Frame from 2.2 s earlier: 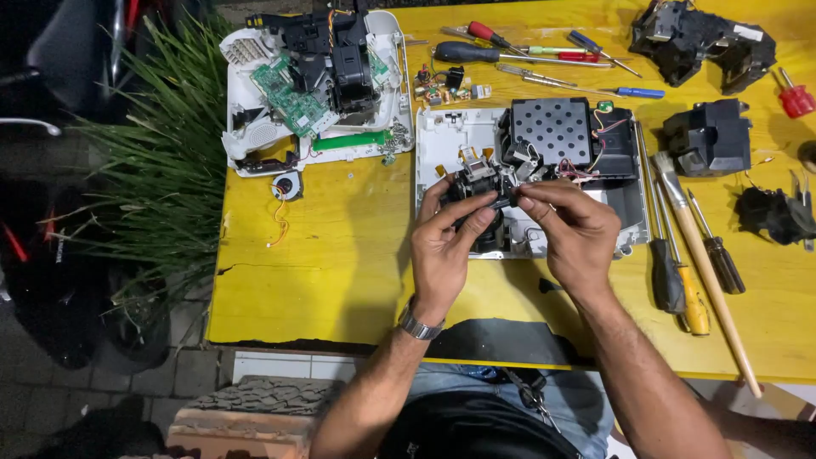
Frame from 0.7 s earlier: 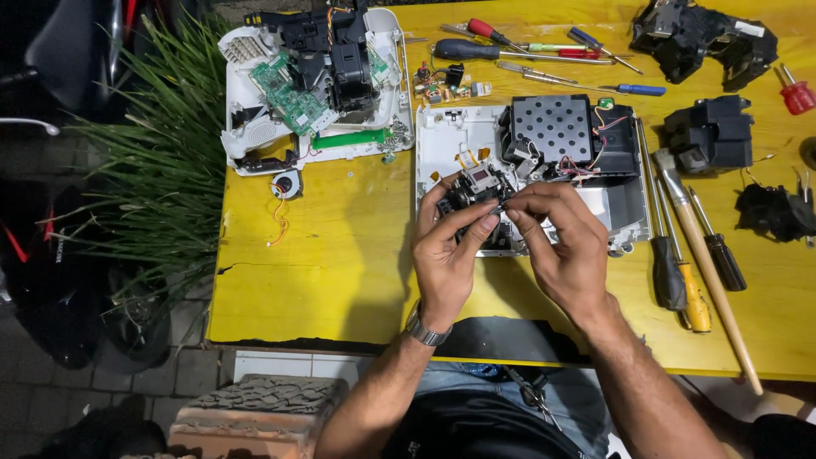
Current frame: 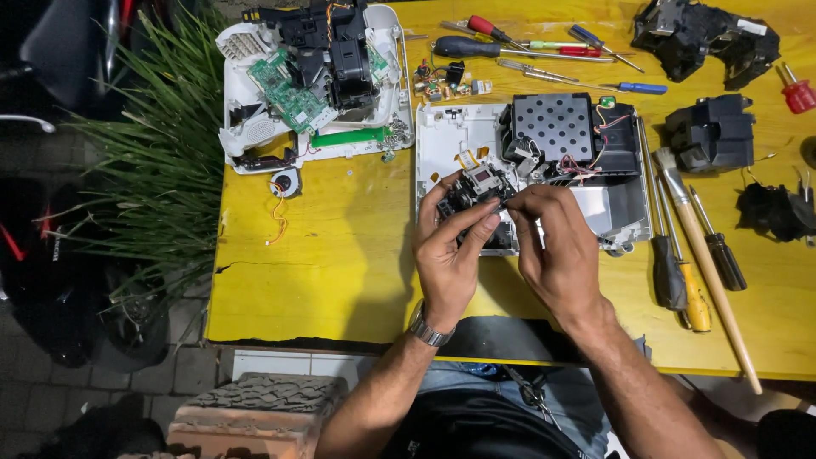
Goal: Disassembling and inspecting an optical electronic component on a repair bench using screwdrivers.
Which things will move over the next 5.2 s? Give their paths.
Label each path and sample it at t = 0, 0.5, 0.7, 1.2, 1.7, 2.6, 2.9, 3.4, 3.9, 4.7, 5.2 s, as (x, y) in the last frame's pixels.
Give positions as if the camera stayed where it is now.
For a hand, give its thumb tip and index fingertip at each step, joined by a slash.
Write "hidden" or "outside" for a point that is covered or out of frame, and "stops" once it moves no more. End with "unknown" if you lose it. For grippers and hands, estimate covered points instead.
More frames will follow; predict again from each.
black projector lens assembly: (482, 204) (481, 204) (482, 203) (481, 202) (480, 202) (470, 202) (464, 204) (444, 208) (382, 211) (348, 203) (352, 199)
left hand: (493, 218)/(493, 202) (489, 219)/(490, 210) (491, 217)/(491, 212) (490, 216)/(490, 209) (489, 218)/(487, 211) (467, 209)/(469, 194) (458, 209)/(466, 192) (451, 222)/(452, 196) (388, 226)/(386, 201) (348, 208)/(346, 189) (354, 206)/(352, 190)
right hand: (519, 208)/(513, 201) (511, 208)/(506, 203) (516, 204)/(510, 200) (516, 205)/(508, 199) (509, 211)/(515, 191) (485, 239)/(513, 184) (468, 246)/(500, 181) (449, 248)/(477, 186) (394, 253)/(412, 182) (407, 122)/(403, 114) (410, 118)/(408, 108)

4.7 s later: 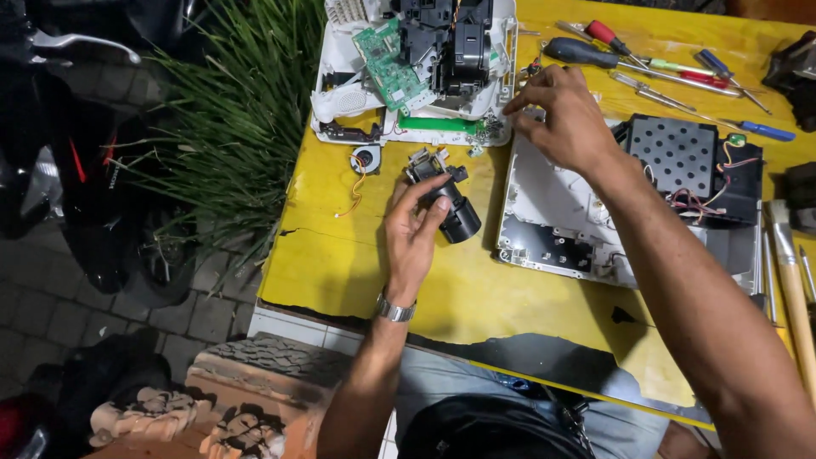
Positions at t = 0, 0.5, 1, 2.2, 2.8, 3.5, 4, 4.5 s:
right hand: (512, 122)/(509, 113) (514, 118)/(511, 107) (502, 96)/(496, 108) (496, 122)/(500, 112) (488, 120)/(507, 113) (489, 127)/(498, 105) (489, 127)/(508, 109) (494, 103)/(500, 100)

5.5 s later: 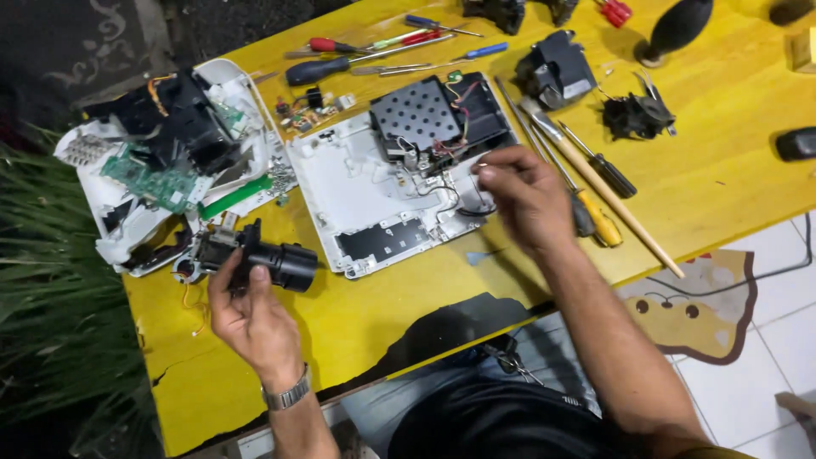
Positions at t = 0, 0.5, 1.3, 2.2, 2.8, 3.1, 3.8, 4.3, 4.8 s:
black projector lens assembly: (259, 258) (279, 244) (291, 242) (313, 230) (308, 232) (303, 232) (306, 229) (301, 225) (301, 220)
yellow-handled screwdriver: (570, 186) (575, 176) (584, 158) (498, 139) (496, 138) (495, 138) (496, 137) (488, 130) (474, 172)
small silver screw: (476, 168) hidden hidden (522, 95) (534, 60) (524, 58) (526, 58) (490, 51) hidden
left hand: (265, 265)/(236, 253) (283, 251)/(256, 236) (290, 259)/(269, 242) (307, 244)/(289, 219) (302, 241)/(281, 216) (290, 241)/(270, 215) (293, 238)/(275, 212) (287, 235)/(267, 208) (285, 227)/(263, 199)
right hand: (481, 173)/(485, 156) (552, 145)/(558, 131) (576, 123)/(582, 110) (506, 95)/(529, 91) (523, 65)/(529, 64) (520, 64)/(521, 60) (518, 76)/(531, 56) (484, 138)/(488, 128) (461, 180)/(454, 163)

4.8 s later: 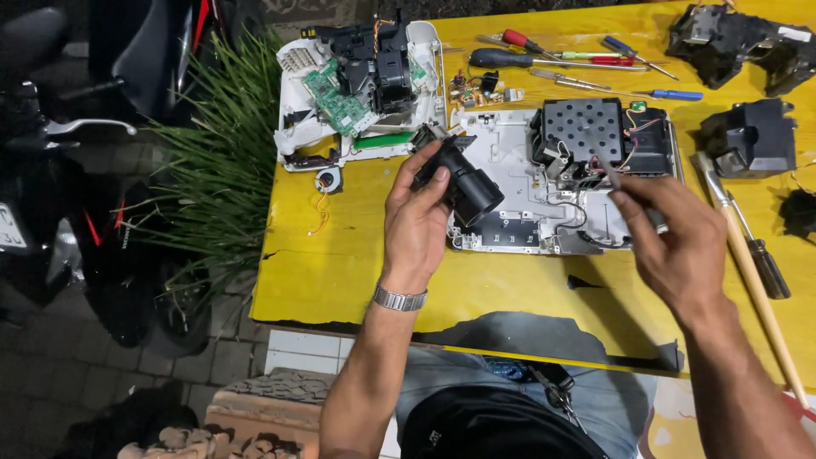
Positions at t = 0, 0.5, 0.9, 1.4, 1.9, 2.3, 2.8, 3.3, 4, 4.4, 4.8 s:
yellow-handled screwdriver: (631, 200) (539, 225) (525, 219) (522, 216) (515, 215) (511, 225) (503, 232) (511, 233) (509, 232) (498, 213) (495, 209)
left hand: (444, 174)/(434, 145) (446, 176)/(435, 145) (450, 178)/(437, 148) (451, 179)/(441, 150) (451, 182)/(440, 153) (451, 184)/(439, 158) (446, 192)/(439, 164) (453, 190)/(448, 163) (456, 190)/(453, 164) (452, 187)/(448, 162) (447, 186)/(442, 161)
right hand: (615, 201)/(615, 184) (551, 250)/(543, 222) (536, 242)/(531, 215) (532, 239)/(528, 212) (524, 237)/(521, 218) (518, 233)/(517, 222) (519, 235)/(498, 246) (510, 230)/(511, 239) (500, 236)/(507, 241) (506, 211)/(501, 236) (506, 210)/(505, 230)

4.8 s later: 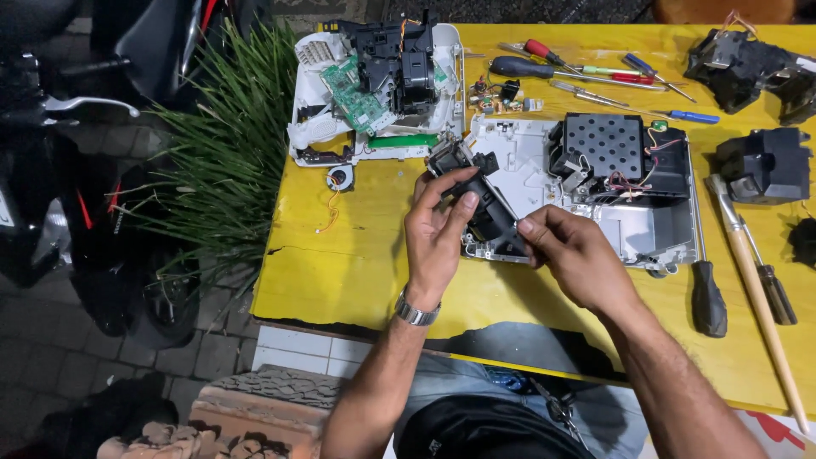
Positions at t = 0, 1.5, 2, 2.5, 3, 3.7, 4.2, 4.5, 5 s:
black projector lens assembly: (472, 190) (460, 189) (459, 190) (456, 192) (456, 200) (428, 184) stops
yellow-handled screwdriver: (514, 219) (506, 217) (501, 225) (513, 252) (517, 257) (576, 187) (551, 205) (560, 201) (522, 227)
left hand: (473, 194)/(469, 168) (460, 201)/(454, 176) (459, 198)/(452, 171) (452, 204)/(446, 177) (455, 209)/(446, 181) (409, 182)/(396, 154) (416, 179)/(403, 155) stops
right hand: (526, 222)/(523, 241) (517, 221)/(506, 237) (507, 222)/(505, 251) (496, 242)/(503, 255) (501, 229)/(503, 256) (570, 194)/(554, 186) (525, 240)/(521, 204) (528, 235)/(540, 209) (546, 276)/(545, 236)

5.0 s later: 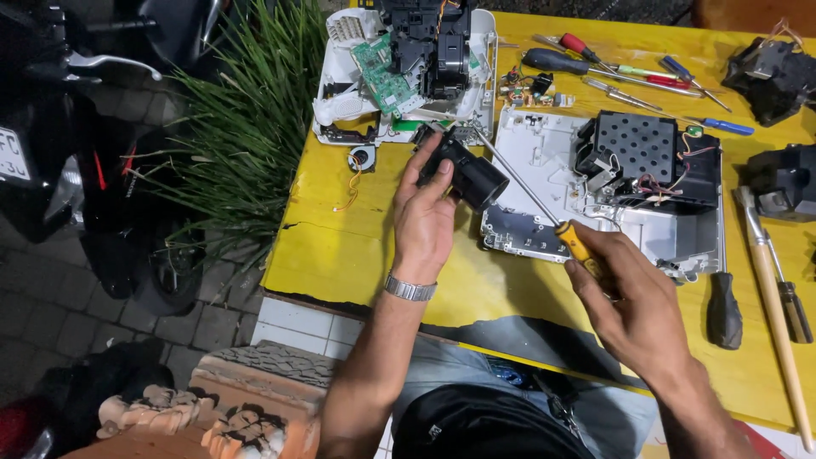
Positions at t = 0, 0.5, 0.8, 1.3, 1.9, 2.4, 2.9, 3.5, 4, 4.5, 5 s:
black projector lens assembly: (463, 167) (468, 170) (466, 168) (469, 169) (457, 171) (430, 192) (426, 197) (421, 198) (429, 196) stops
yellow-handled screwdriver: (551, 218) (548, 224) (546, 225) (545, 223) (537, 229) (547, 234) (541, 238) (554, 228) (547, 235) (541, 241) (538, 243)
left hand: (448, 167)/(435, 136) (457, 172)/(446, 141) (454, 172)/(445, 141) (457, 172)/(450, 143) (447, 179)/(436, 149) (427, 192)/(412, 159) (436, 203)/(428, 171) (433, 212)/(430, 183) (432, 221)/(448, 194) (435, 225)/(458, 201) (431, 221)/(454, 204)
right hand: (572, 269)/(573, 230) (567, 269)/(575, 234) (565, 269)/(572, 236) (571, 260)/(562, 235) (557, 255)/(547, 239) (567, 269)/(557, 247) (554, 274)/(554, 246) (557, 261)/(564, 237) (554, 267)/(559, 243) (548, 269)/(553, 245) (546, 271)/(549, 247)

